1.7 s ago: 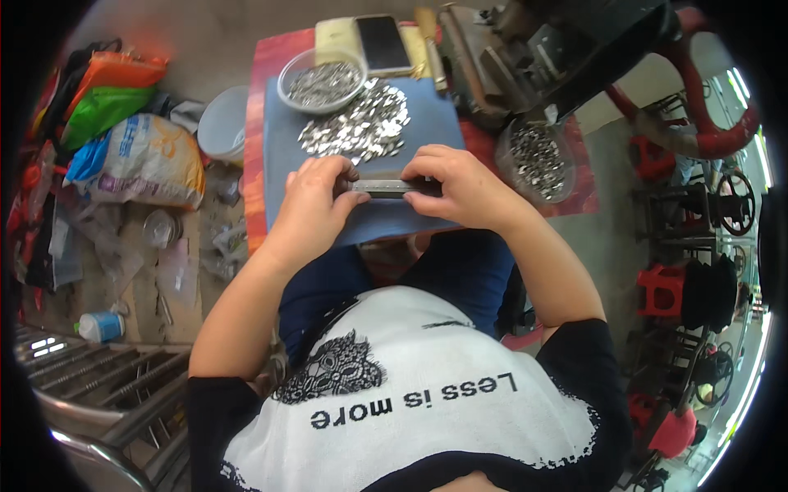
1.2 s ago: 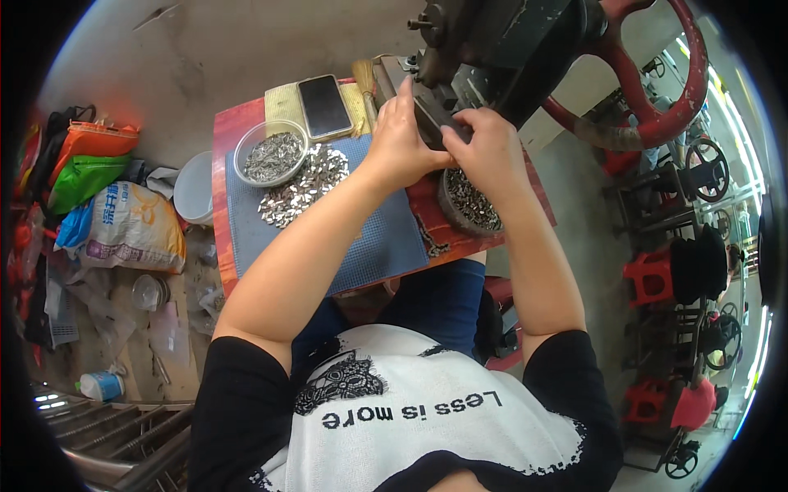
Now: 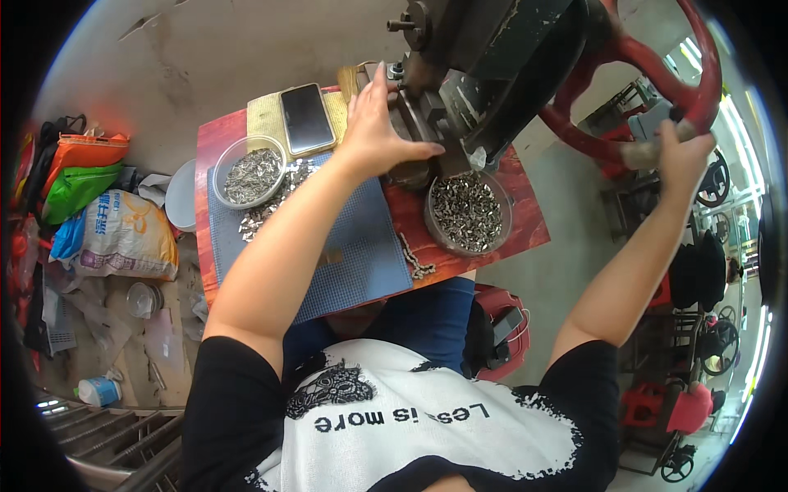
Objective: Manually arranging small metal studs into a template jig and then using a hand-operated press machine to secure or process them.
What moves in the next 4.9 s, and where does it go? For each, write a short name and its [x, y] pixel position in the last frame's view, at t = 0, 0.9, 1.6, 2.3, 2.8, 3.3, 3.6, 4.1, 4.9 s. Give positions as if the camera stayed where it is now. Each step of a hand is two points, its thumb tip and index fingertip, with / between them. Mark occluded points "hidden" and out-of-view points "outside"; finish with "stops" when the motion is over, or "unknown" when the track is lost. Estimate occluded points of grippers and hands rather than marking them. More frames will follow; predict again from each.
dark slotted metal jig: [420, 127] hidden [488, 215] [481, 187] [498, 180] [504, 172] [329, 262] [298, 270] [302, 270]
flat steel cover strip: [411, 123] hidden hidden [368, 217] [358, 202] stops
right hand: [662, 114]/[688, 122] [632, 125]/[646, 125] [496, 190]/[488, 192] [497, 173]/[472, 177] [481, 185]/[489, 168] [491, 181]/[495, 169] [343, 264]/[338, 245] [311, 240]/[306, 230] [341, 260]/[341, 253]

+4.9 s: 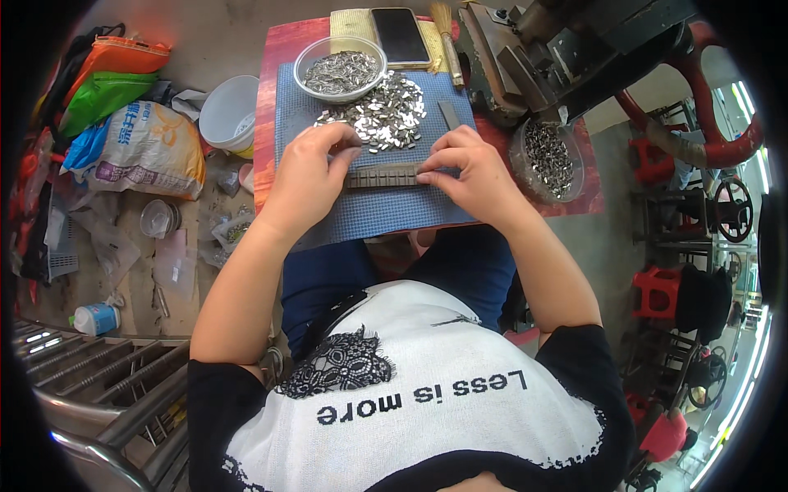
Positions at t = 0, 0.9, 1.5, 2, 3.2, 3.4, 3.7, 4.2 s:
left hand: [356, 154]/[352, 145] [354, 170]/[354, 161] [357, 149]/[357, 138] [360, 178]/[356, 166] [369, 165]/[366, 157] [370, 175]/[366, 165] [369, 182]/[366, 168] [363, 190]/[353, 172]
right hand: [425, 177]/[426, 170] [422, 182]/[419, 171] [420, 141]/[424, 136] [407, 178]/[409, 171] [406, 179]/[405, 169] [395, 158]/[396, 148] [381, 142]/[385, 133] [406, 154]/[408, 149]

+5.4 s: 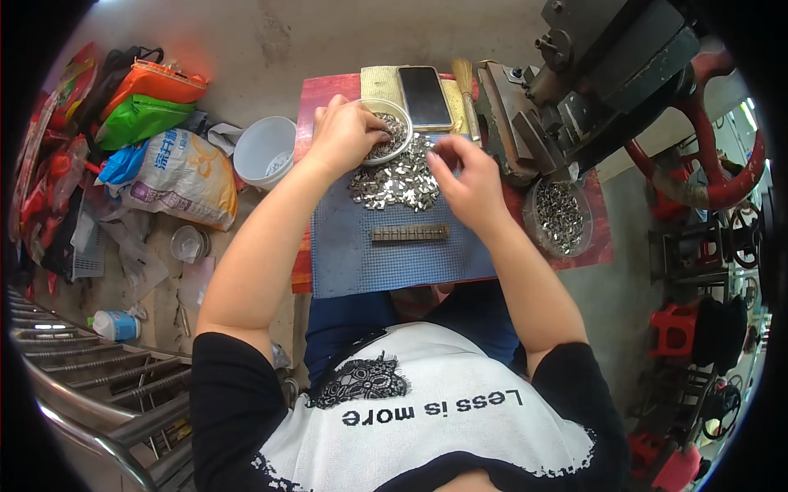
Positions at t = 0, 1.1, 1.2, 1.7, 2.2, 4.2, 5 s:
left hand: [384, 139]/[381, 129] [379, 123]/[376, 115] [381, 126]/[374, 117] [379, 125]/[369, 116] [368, 221]/[359, 210] [384, 240]/[370, 227] [381, 239]/[366, 226]
right hand: [429, 158]/[432, 154] [371, 108]/[378, 113] [371, 110]/[379, 115] [371, 110]/[381, 118] [380, 219]/[392, 212] [424, 225]/[429, 213] [440, 225]/[444, 217]

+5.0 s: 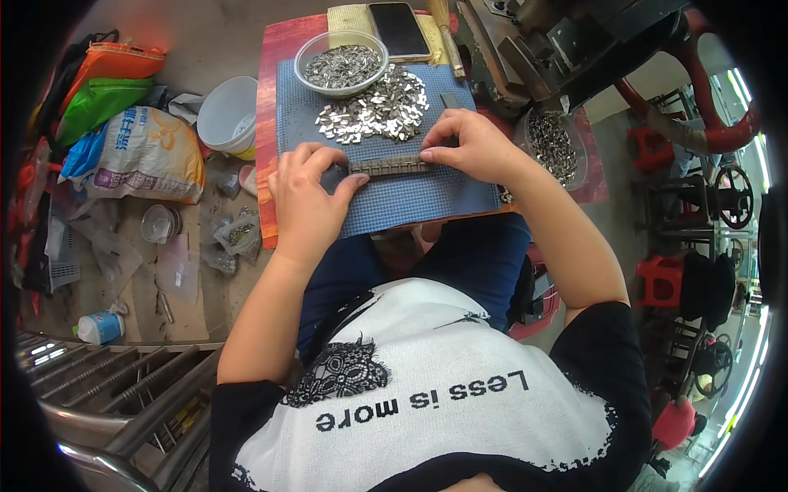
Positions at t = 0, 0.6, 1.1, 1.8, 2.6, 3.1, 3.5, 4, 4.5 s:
dark slotted metal jig: [388, 166] [392, 169] [390, 167] [395, 166] [382, 175] [437, 133] [521, 68] stops
flat steel cover strip: [451, 103] [451, 103] [451, 103] [455, 113] [376, 168] [438, 121] [525, 57] [522, 65] [530, 61]
left hand: [360, 179]/[342, 165] [361, 181]/[344, 166] [362, 181]/[346, 165] [365, 177]/[348, 162] [362, 172]/[350, 168] [413, 143]/[395, 106] [537, 110]/[500, 23] [540, 109]/[498, 22] [542, 106]/[488, 16]
right hand: [425, 159]/[428, 151] [390, 108]/[394, 98] [415, 165]/[416, 156] [456, 124]/[474, 117] [403, 178]/[398, 160] [464, 144]/[465, 124] [538, 77]/[545, 71] [537, 60]/[530, 65] [649, 83]/[675, 105]

